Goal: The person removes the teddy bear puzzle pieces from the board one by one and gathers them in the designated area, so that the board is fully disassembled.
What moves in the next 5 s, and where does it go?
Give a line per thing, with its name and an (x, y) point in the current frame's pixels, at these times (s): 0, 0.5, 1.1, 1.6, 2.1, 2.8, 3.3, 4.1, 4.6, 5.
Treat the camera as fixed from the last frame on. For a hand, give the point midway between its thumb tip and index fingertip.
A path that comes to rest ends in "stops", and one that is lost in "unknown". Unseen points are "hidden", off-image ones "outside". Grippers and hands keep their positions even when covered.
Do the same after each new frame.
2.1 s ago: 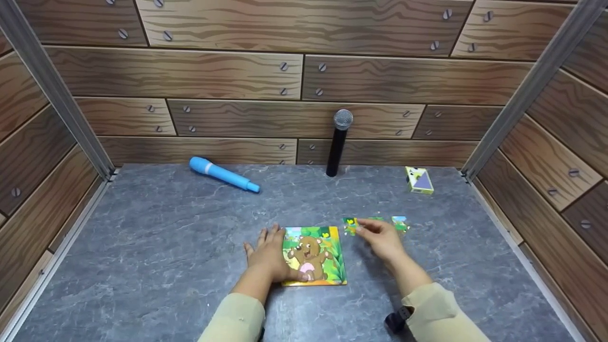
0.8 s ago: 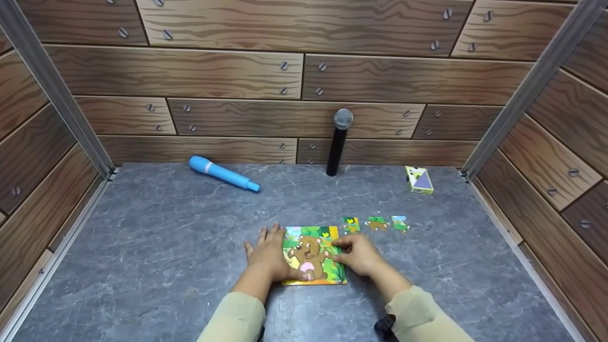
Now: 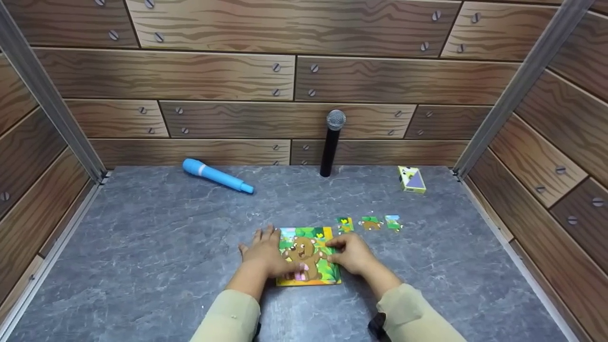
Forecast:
puzzle piece with bear paw and green leaves: (324, 255) (324, 255) (324, 253) (323, 254) (323, 252) (323, 251) (324, 251) (325, 247) (339, 238) (366, 226)
right hand: (335, 254) (335, 254) (335, 254) (336, 255) (337, 256) (338, 255) (339, 255) (342, 248) (355, 239) (381, 229)

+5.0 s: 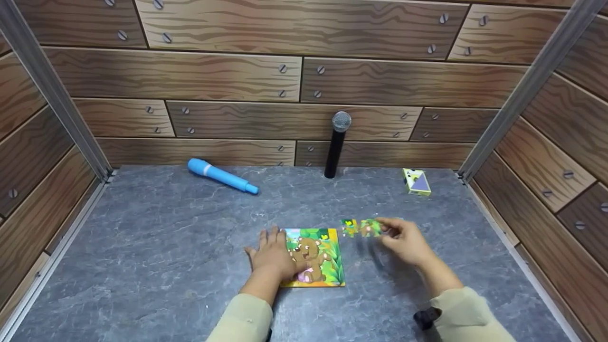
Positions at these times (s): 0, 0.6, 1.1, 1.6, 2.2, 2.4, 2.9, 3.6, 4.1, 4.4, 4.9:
puzzle piece with bear paw and green leaves: (371, 228) (410, 220) (426, 222) stops
right hand: (386, 232) (425, 223) (440, 225) (441, 228) (438, 226) (438, 225) (436, 224) (437, 224) (440, 224) (438, 218) (412, 214)

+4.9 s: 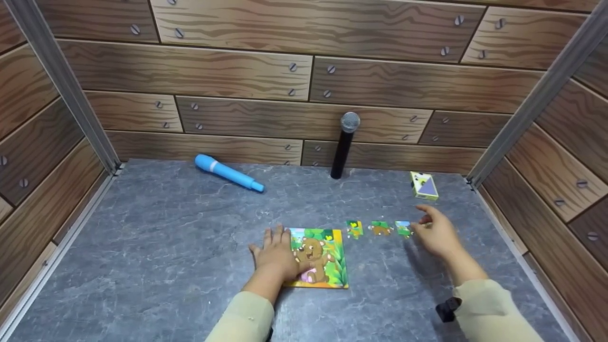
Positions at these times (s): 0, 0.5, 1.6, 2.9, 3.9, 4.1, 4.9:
right hand: (419, 219) (389, 222) (333, 247) (327, 259) stops

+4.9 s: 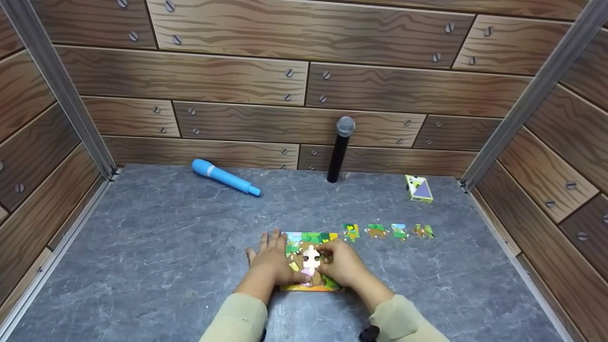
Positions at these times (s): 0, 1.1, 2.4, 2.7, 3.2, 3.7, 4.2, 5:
brown puzzle piece with bear face: (312, 257) (318, 251) (352, 254) (357, 256) stops
right hand: (325, 261) (333, 253) (365, 255) (371, 257) stops

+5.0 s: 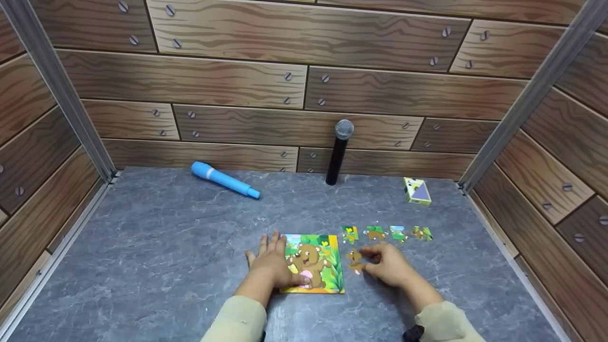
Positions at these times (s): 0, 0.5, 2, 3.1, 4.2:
right hand: (369, 261) (364, 255) (316, 262) (310, 263) (310, 264)

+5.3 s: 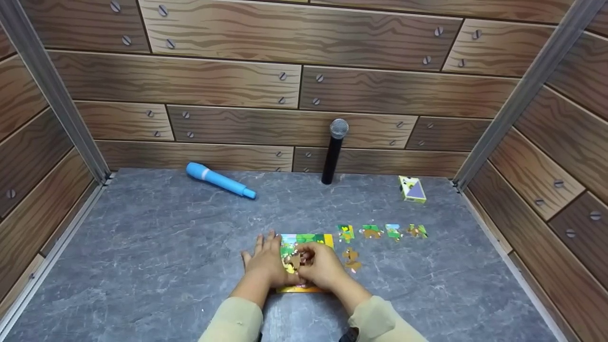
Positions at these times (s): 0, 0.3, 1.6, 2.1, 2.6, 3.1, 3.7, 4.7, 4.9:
puzzle piece with bear arm and yellow patch: (293, 262) (297, 257) (341, 245) (364, 244) (379, 248) (380, 256) stops
right hand: (309, 262) (311, 259) (355, 247) (378, 246) (393, 250) (394, 258) stops

